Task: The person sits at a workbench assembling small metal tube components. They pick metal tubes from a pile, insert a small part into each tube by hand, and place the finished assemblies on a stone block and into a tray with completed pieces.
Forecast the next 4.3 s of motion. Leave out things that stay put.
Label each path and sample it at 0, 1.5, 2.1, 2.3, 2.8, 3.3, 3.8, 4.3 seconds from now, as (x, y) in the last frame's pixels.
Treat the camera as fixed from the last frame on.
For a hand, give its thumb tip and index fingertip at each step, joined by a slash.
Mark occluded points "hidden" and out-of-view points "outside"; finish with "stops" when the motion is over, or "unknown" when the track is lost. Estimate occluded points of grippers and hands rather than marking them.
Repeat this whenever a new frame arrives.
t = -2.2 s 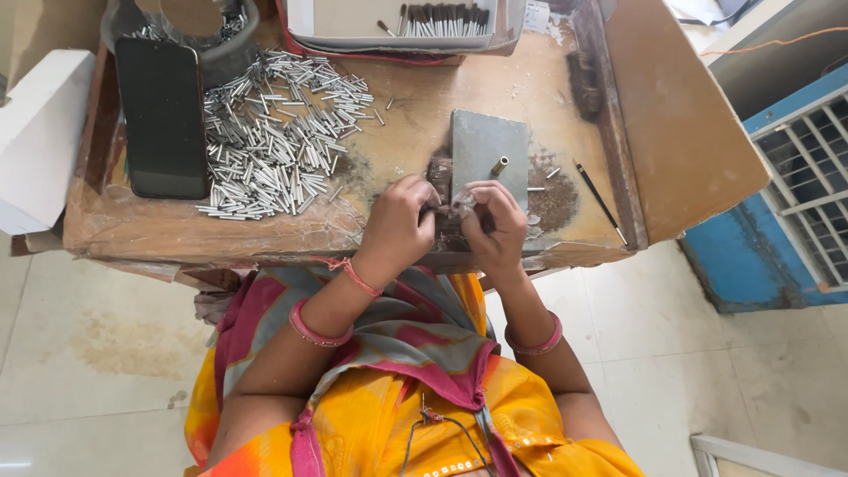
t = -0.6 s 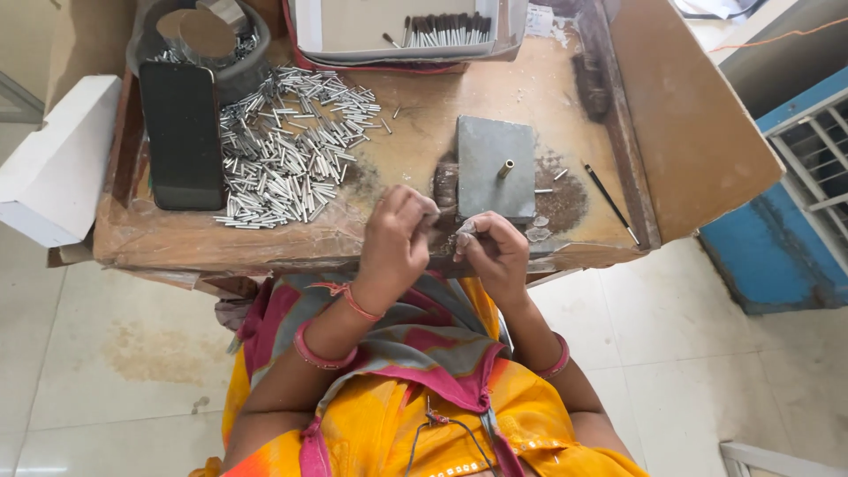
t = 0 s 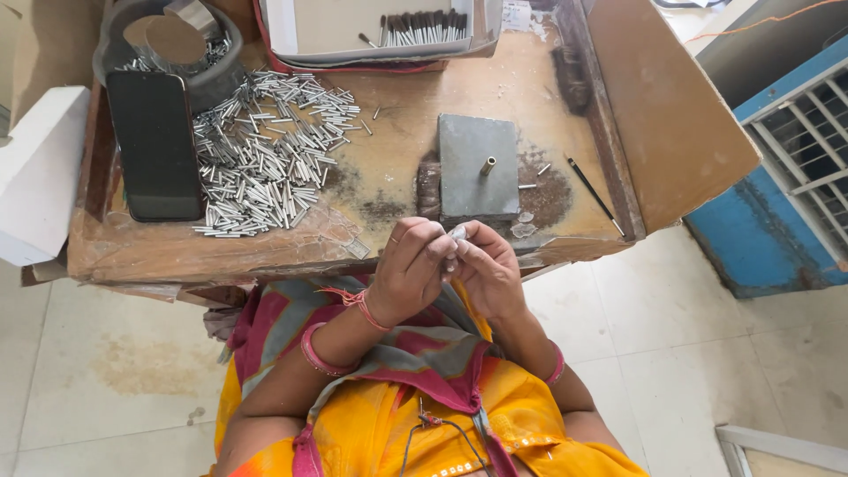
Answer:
small silver metal tube: (450, 238) (464, 251) (465, 256) (465, 258) (469, 260) (470, 250) (519, 195) (532, 190)
tuft of brown bristles: (456, 242) (472, 254) (472, 262) (470, 263) (465, 268) (463, 258) (445, 197) (428, 143)
left hand: (448, 256)/(450, 237) (458, 261)/(451, 255) (455, 261)/(448, 258) (458, 262)/(450, 258) (461, 262)/(451, 264) (462, 251)/(454, 257) (437, 186)/(433, 149) (429, 157)/(429, 142)
right hand: (469, 241)/(463, 235) (473, 259)/(477, 254) (478, 261)/(480, 247) (475, 262)/(480, 253) (482, 261)/(484, 251) (468, 255)/(476, 249) (528, 206)/(530, 201) (462, 214)/(460, 208)

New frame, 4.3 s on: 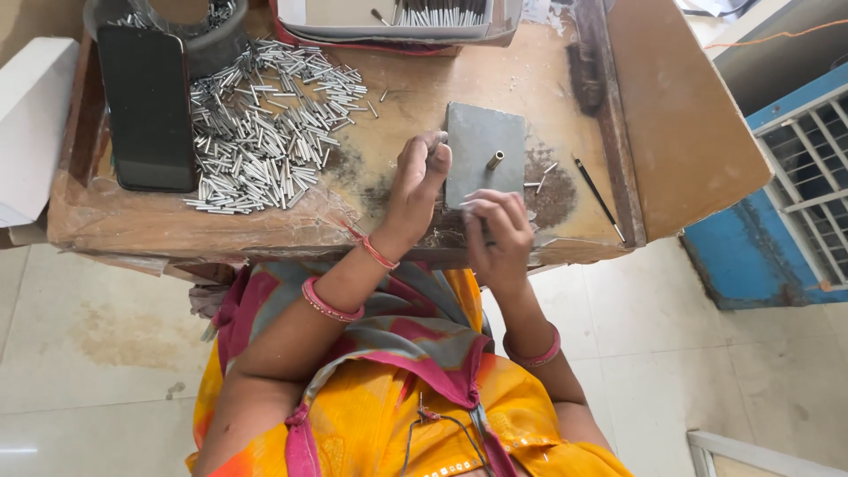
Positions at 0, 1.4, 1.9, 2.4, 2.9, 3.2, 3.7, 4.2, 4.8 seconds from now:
small silver metal tube: hidden hidden hidden hidden hidden (473, 236) (472, 247) stops
tuft of brown bristles: (441, 136) (462, 243) (453, 241) (444, 241) (450, 236) (475, 238) (474, 248) (487, 253) (485, 254)
left hand: (442, 151)/(441, 135) (451, 243)/(457, 237) (446, 236)/(444, 241) (331, 169)/(328, 162) (425, 228)/(440, 217) (461, 240)/(465, 231) (460, 261)/(472, 248) (474, 259)/(466, 252) (470, 257)/(459, 251)
right hand: (471, 211)/(470, 205) (472, 243)/(461, 237) (460, 242)/(463, 234) (452, 240)/(454, 233) (458, 237)/(461, 233) (486, 235)/(479, 234) (482, 259)/(481, 243) (501, 257)/(500, 246) (486, 258)/(489, 250)

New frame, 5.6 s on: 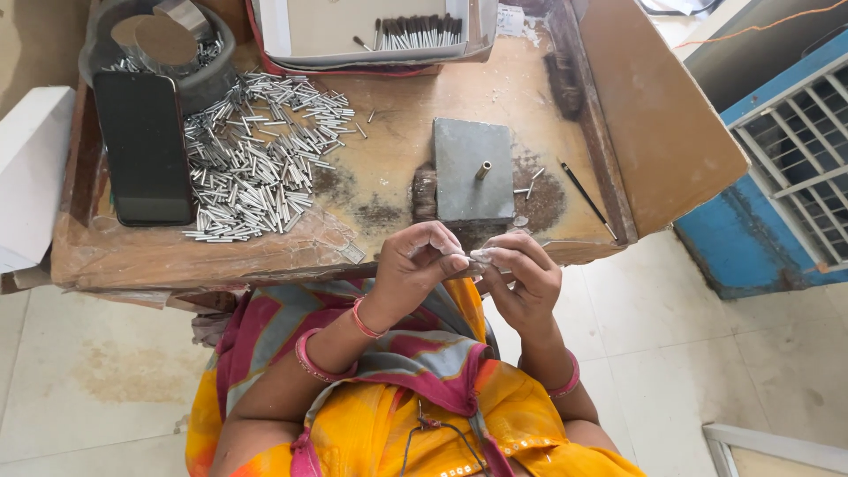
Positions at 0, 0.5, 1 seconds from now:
small silver metal tube: (472, 260) (477, 260) (482, 228)
tuft of brown bristles: (470, 266) (471, 265) (454, 235)
left hand: (464, 263)/(454, 260) (467, 261)/(457, 261) (456, 248)/(450, 232)
right hand: (482, 262)/(488, 255) (479, 262)/(491, 253) (493, 229)/(495, 230)

